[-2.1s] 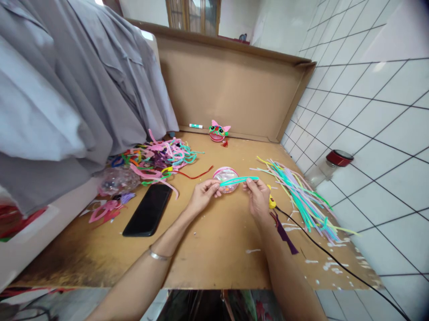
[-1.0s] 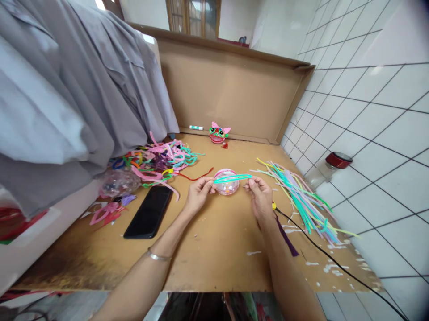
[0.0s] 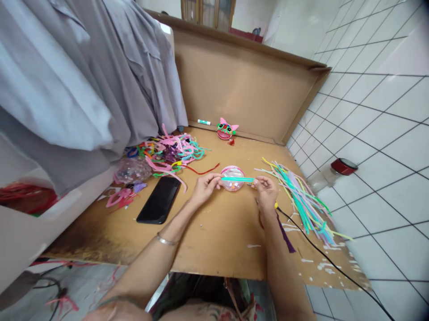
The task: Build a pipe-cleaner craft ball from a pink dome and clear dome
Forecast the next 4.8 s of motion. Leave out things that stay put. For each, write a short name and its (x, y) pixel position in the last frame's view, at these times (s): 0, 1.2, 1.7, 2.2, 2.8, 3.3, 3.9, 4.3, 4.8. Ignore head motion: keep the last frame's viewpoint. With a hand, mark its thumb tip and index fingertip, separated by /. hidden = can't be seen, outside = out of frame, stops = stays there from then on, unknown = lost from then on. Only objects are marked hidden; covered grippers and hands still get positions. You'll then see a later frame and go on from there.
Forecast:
left hand: (221, 178)/(223, 178) (220, 177)/(221, 178) (221, 178)/(222, 179) (219, 178)/(222, 178) (220, 179)/(222, 180) (217, 178)/(216, 182) (222, 179)/(220, 185) stops
right hand: (254, 180)/(257, 179) (253, 179)/(255, 178) (254, 179)/(254, 177) (254, 181)/(254, 179) (256, 179)/(256, 184) (251, 172)/(250, 177) (255, 170)/(253, 172) (240, 173)/(239, 179) (253, 167)/(249, 174)

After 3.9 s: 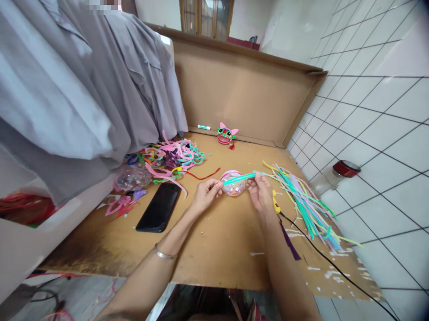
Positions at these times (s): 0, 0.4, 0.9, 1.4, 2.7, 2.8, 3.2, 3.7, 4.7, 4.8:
teal folded pipe cleaner: (239, 178) (243, 181) (241, 179) (234, 173) (231, 184) (231, 184) (231, 184) (230, 184) (233, 181) (233, 181)
left hand: (223, 184)/(221, 190) (224, 186)/(222, 193) (223, 184)/(220, 192) (218, 182)/(215, 186) (214, 187)/(212, 189) (214, 187)/(211, 189) (215, 187)/(212, 190) (216, 186)/(214, 189) (218, 182)/(217, 186) (219, 183)/(217, 187)
right hand: (256, 174)/(253, 176) (241, 177)/(240, 183) (253, 172)/(249, 178) (232, 187)/(241, 172) (248, 184)/(248, 184) (248, 185)/(250, 186) (248, 181)/(249, 185) stops

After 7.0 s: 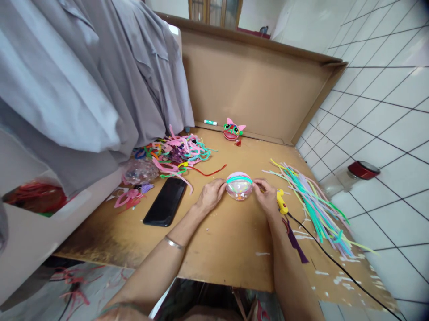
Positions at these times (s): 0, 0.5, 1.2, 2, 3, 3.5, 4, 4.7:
left hand: (226, 185)/(228, 185) (224, 182)/(224, 188) (225, 183)/(227, 188) (229, 184)/(226, 187) (226, 186)/(226, 188) (226, 186)/(226, 190) (230, 185)/(225, 188) (231, 191)/(230, 180)

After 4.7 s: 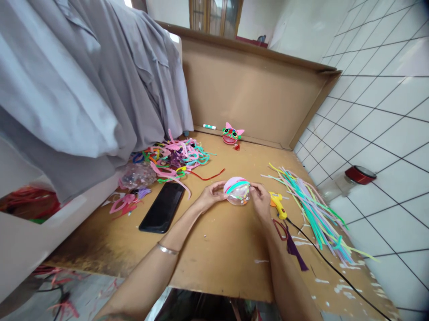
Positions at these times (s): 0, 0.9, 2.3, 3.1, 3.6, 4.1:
left hand: (230, 197)/(228, 185) (221, 197)/(222, 183) (224, 191)/(222, 188) (220, 188)/(222, 186) stops
right hand: (251, 188)/(249, 186) (244, 189)/(247, 189) (248, 189)/(248, 188) (248, 190)/(244, 188) (248, 191)/(241, 184) (245, 191)/(239, 187)

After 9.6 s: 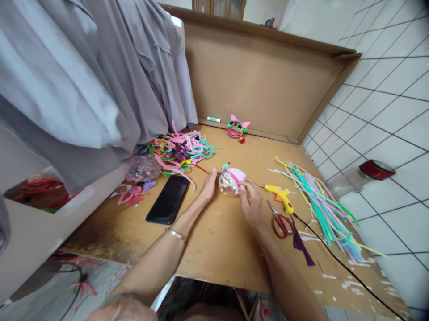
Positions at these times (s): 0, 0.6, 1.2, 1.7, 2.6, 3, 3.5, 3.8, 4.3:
teal folded pipe cleaner: (227, 169) (226, 179) (230, 184) (233, 183) (236, 178) stops
right hand: (244, 187)/(237, 186) (241, 189)/(235, 190) (233, 193)/(234, 191) (240, 191)/(237, 186) (248, 187)/(243, 185) (247, 187)/(243, 185) (245, 189)/(241, 186) (248, 188)/(242, 185) (247, 188)/(244, 181)

